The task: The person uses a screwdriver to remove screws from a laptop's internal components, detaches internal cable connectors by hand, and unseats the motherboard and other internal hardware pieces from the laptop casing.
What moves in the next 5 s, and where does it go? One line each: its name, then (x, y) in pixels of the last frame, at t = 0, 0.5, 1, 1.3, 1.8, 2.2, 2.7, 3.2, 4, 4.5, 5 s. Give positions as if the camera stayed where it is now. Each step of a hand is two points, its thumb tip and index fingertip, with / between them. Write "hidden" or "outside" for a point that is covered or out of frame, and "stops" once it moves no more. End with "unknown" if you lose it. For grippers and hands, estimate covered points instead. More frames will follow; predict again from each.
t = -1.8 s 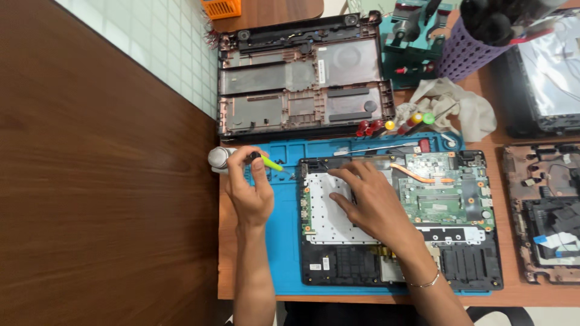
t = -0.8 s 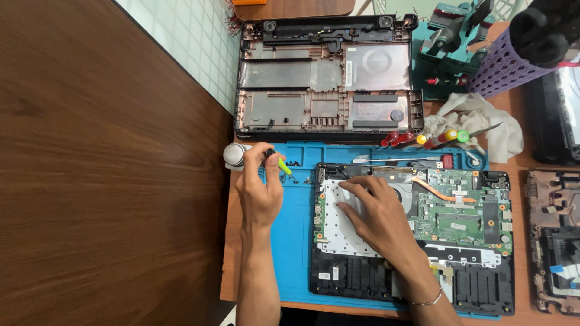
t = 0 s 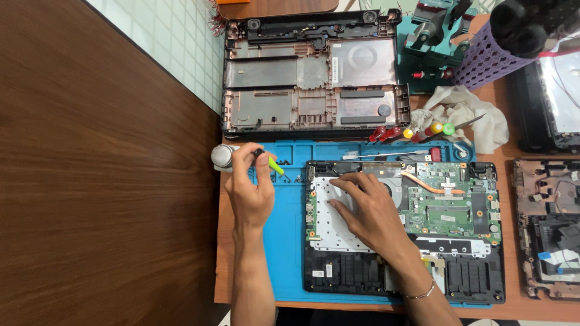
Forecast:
lime-green screwdriver: (275, 166) (293, 176) (293, 177) (293, 177) (314, 178) (384, 206) (402, 214) (407, 213) (410, 213) (412, 215) (423, 214)
left hand: (265, 154)/(260, 148) (271, 158)/(271, 154) (268, 159)/(269, 154) (270, 160)/(271, 155) (286, 169)/(283, 157) (372, 200)/(357, 184) (391, 208)/(375, 191) (398, 206)/(387, 193) (401, 207)/(391, 192) (405, 209)/(397, 196) (426, 218)/(414, 202)
right hand: (331, 205)/(333, 182) (325, 213)/(325, 199) (328, 209)/(332, 204) (329, 209)/(333, 204) (356, 204)/(362, 199) (394, 219)/(401, 213) (402, 224)/(411, 222) (403, 224)/(411, 220) (402, 224)/(411, 220) (402, 224)/(409, 219) (412, 217)/(419, 214)

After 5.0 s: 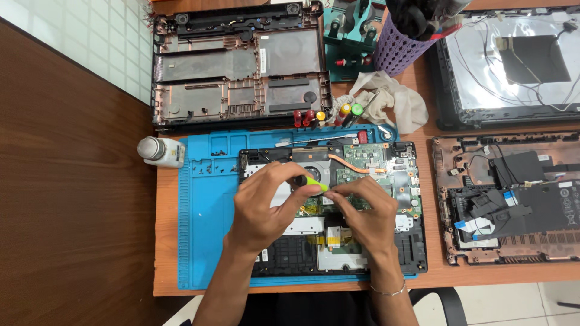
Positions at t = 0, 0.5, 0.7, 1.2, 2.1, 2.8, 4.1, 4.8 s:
lime-green screwdriver: (314, 184) (317, 176) (319, 177) (327, 175) hidden hidden hidden hidden
left hand: (318, 188)/(303, 173) (329, 181)/(317, 166) (331, 182)/(319, 169) (337, 182)/(327, 169) (327, 196)/(326, 191) (318, 198)/(318, 187) (316, 194)/(320, 183) (321, 192)/(323, 182)
right hand: (330, 194)/(334, 190) (338, 193)/(343, 168) (348, 185)/(344, 171) (344, 188)/(341, 177) (347, 187)/(344, 176) (347, 187)/(344, 176) (348, 187)/(347, 177) (349, 186)/(349, 177)

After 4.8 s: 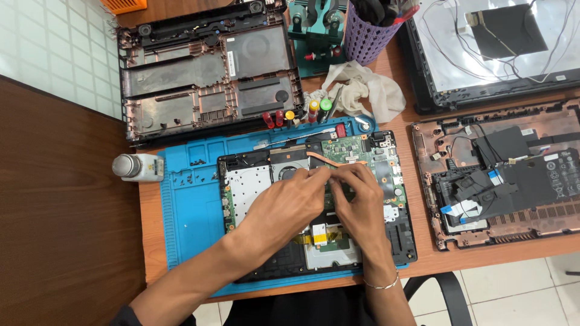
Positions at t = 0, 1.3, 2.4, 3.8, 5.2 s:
lime-green screwdriver: hidden (274, 176) (156, 203) (192, 215) (225, 206)
left hand: (303, 191)/(304, 180) (267, 184)/(268, 195) (163, 199)/(157, 197) (194, 209)/(195, 211) (233, 204)/(228, 202)
right hand: (333, 181)/(332, 172) (336, 191)/(316, 173) (259, 187)/(255, 170) (240, 199)/(239, 190) (272, 195)/(269, 187)

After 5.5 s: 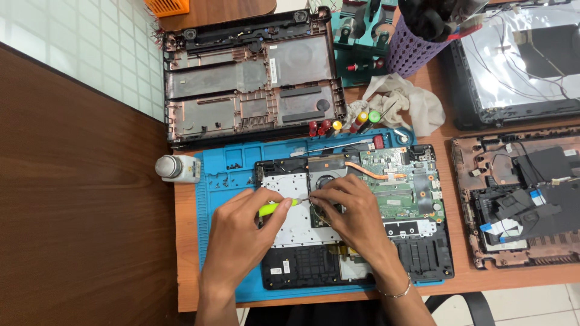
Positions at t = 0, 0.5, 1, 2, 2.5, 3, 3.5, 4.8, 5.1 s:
lime-green screwdriver: (279, 206) (288, 182) (297, 179) (295, 177) (294, 177) (208, 191) (206, 198) (242, 201) (255, 200)
left hand: (287, 205)/(280, 203) (302, 179)/(292, 181) (306, 180)/(302, 172) (309, 175)/(305, 170) (293, 179)/(286, 176) (206, 197)/(206, 187) (203, 204)/(203, 196) (237, 206)/(233, 201) (254, 207)/(251, 198)
right hand: (316, 202)/(314, 193) (330, 195)/(332, 178) (332, 196)/(334, 176) (331, 195)/(335, 175) (324, 193)/(328, 173) (266, 196)/(266, 172) (238, 204)/(237, 181) (280, 192)/(278, 184) (293, 194)/(291, 185)

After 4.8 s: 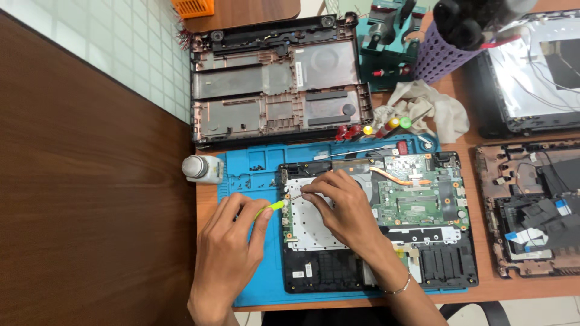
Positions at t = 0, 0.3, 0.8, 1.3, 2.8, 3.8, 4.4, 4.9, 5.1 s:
lime-green screwdriver: (274, 206) (288, 206) (324, 185) hidden hidden hidden hidden hidden hidden
left hand: (269, 212)/(264, 207) (287, 213)/(284, 203) (326, 192)/(314, 192) (335, 186)/(319, 190) (331, 191)/(338, 179) (332, 189)/(341, 175) (325, 183)/(329, 178) (329, 189)/(338, 178) (330, 182)/(331, 175)
right hand: (306, 198)/(305, 190) (320, 200)/(318, 191) (356, 191)/(356, 173) (360, 191)/(358, 174) (365, 191)/(361, 175) (378, 192)/(363, 176) (383, 191)/(364, 174) (387, 192)/(366, 174) (388, 192)/(367, 174)

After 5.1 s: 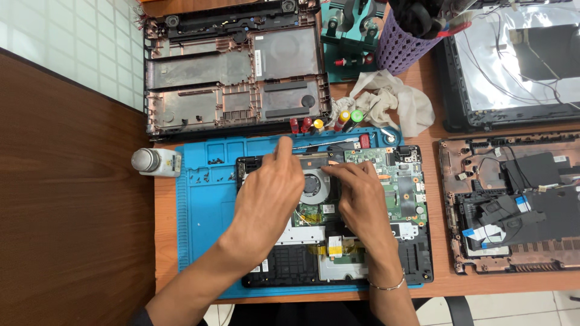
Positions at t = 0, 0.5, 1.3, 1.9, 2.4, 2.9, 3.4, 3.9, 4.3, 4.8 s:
lime-green screwdriver: hidden hidden hidden hidden (276, 182) (272, 183) (271, 174) (276, 166) (281, 163) (311, 147)
left hand: (283, 175)/(283, 169) (279, 179)/(284, 172) (284, 175)/(284, 174) (288, 171)/(279, 170) (270, 183)/(259, 185) (269, 184)/(259, 189) (269, 177)/(258, 183) (273, 170)/(263, 168) (277, 162)/(268, 161) (312, 150)/(309, 135)
right hand: (347, 186)/(326, 167) (345, 185)/(326, 168) (344, 184)/(325, 167) (342, 179)/(328, 166) (330, 179)/(327, 163) (334, 180)/(332, 156) (340, 182)/(329, 160) (331, 181)/(329, 168) (331, 183)/(332, 165) (363, 180)/(369, 158)

